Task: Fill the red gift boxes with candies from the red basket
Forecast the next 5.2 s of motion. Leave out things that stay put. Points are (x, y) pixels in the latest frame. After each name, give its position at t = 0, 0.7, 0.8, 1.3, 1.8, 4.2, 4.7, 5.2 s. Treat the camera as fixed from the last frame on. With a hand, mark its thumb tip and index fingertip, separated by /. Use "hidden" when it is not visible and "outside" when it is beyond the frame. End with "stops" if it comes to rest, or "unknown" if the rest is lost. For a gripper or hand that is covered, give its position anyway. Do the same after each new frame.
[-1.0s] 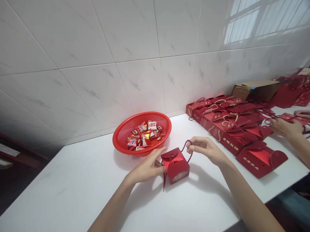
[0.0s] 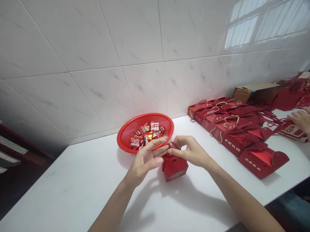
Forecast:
red gift box with cord handles: (175, 166) (197, 161) (210, 164) (255, 166) (251, 161) hidden hidden (246, 164)
left hand: (164, 159)/(166, 142) (173, 157)/(171, 163) (176, 161)/(169, 173) (182, 170)/(167, 175) (183, 172)/(168, 177) unknown
right hand: (167, 150)/(172, 152) (204, 145)/(205, 149) (217, 148)/(220, 151) (276, 152)/(276, 152) (267, 144)/(265, 143) unknown

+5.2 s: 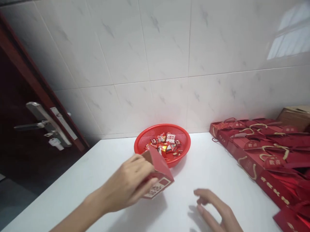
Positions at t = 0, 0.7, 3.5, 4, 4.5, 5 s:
red gift box with cream interior: (156, 172) (171, 181) (166, 187) stops
handful of wrapped candies: hidden hidden hidden (164, 146) (171, 135) (173, 136)
left hand: (152, 178)/(154, 178) (186, 220)/(176, 211) unknown

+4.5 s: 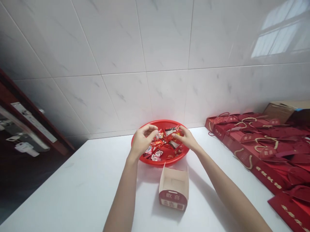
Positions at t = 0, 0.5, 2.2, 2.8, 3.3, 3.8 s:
handful of wrapped candies: (172, 132) (174, 132) (177, 131) (179, 128) stops
left hand: (157, 130)/(157, 131) (159, 160)/(162, 152) (159, 140)/(163, 139) (156, 142)/(160, 140) (152, 140)/(150, 141) (158, 143)/(159, 138)
right hand: (171, 133)/(173, 131) (173, 132)/(177, 132) (173, 132)/(175, 129) (180, 128)/(180, 129) (178, 126)/(177, 124) (178, 128)/(177, 126)

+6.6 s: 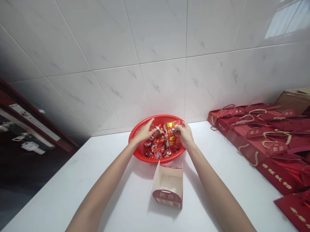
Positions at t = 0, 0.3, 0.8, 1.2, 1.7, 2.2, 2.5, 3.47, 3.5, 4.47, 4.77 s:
left hand: (156, 131)/(158, 124) (150, 144)/(152, 138) (164, 128)/(162, 123) (172, 129)/(170, 118) (154, 140)/(150, 139) (154, 144)/(155, 141) (156, 137)/(156, 140) (168, 129)/(166, 128) (168, 130)/(167, 129) (153, 133)/(153, 135) (152, 137)/(159, 133)
right hand: (175, 127)/(178, 125) (171, 128)/(173, 123) (170, 126)/(173, 125) (169, 124)/(170, 123) (169, 124)/(171, 124) (168, 125)/(170, 125) (168, 125)/(170, 125) (168, 126)/(170, 124) (168, 126)/(171, 124) (170, 123)/(172, 123) (170, 123)/(172, 122)

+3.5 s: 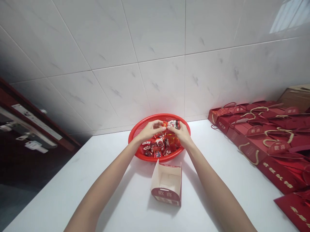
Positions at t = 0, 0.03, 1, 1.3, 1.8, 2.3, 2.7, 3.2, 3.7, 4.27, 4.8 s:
red gift box with cream interior: (167, 184) (167, 184) (167, 184) (167, 184) (167, 184) (167, 184) (167, 184) (167, 184) (168, 189) (172, 199) (173, 193)
handful of wrapped candies: (171, 126) (171, 126) (171, 126) (171, 125) (171, 125) (171, 126) (170, 127) (172, 140) (169, 155) (164, 203) (173, 194)
left hand: (167, 128)/(166, 127) (167, 129)/(166, 128) (153, 132)/(153, 134) (151, 136)/(158, 132) (149, 145)/(149, 144) (152, 138)/(153, 138) (155, 133)/(152, 134) (158, 165)/(160, 154) (159, 177)/(159, 179) (159, 210)/(167, 185) (161, 214)/(168, 174)
right hand: (167, 125)/(170, 123) (167, 125)/(170, 123) (169, 122)/(171, 121) (169, 122)/(171, 121) (169, 122)/(171, 121) (168, 123)/(170, 121) (167, 125)/(168, 122) (166, 152)/(167, 140) (160, 170)/(172, 158) (162, 190)/(154, 192) (179, 173)/(172, 177)

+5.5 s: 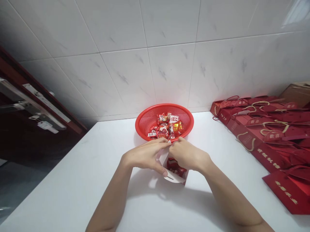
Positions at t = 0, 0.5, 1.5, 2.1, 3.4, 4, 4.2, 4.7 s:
red gift box with cream interior: (175, 168) (175, 167) (181, 164) (188, 164) stops
handful of wrapped candies: (176, 168) (173, 169) (183, 165) (190, 166) (190, 162) hidden hidden hidden
left hand: (170, 177)/(176, 148) (172, 177)/(176, 152) (177, 176)/(177, 153) (190, 175)/(190, 151) (180, 159)/(192, 147) (198, 167)/(195, 146) (197, 166)/(196, 149) (190, 159)/(194, 151)
right hand: (176, 156)/(175, 162) (182, 169)/(182, 175) (187, 168)/(179, 162) (194, 159)/(190, 148) (200, 161)/(193, 150) (195, 162)/(185, 152) (196, 162)/(185, 156) (191, 165)/(187, 154)

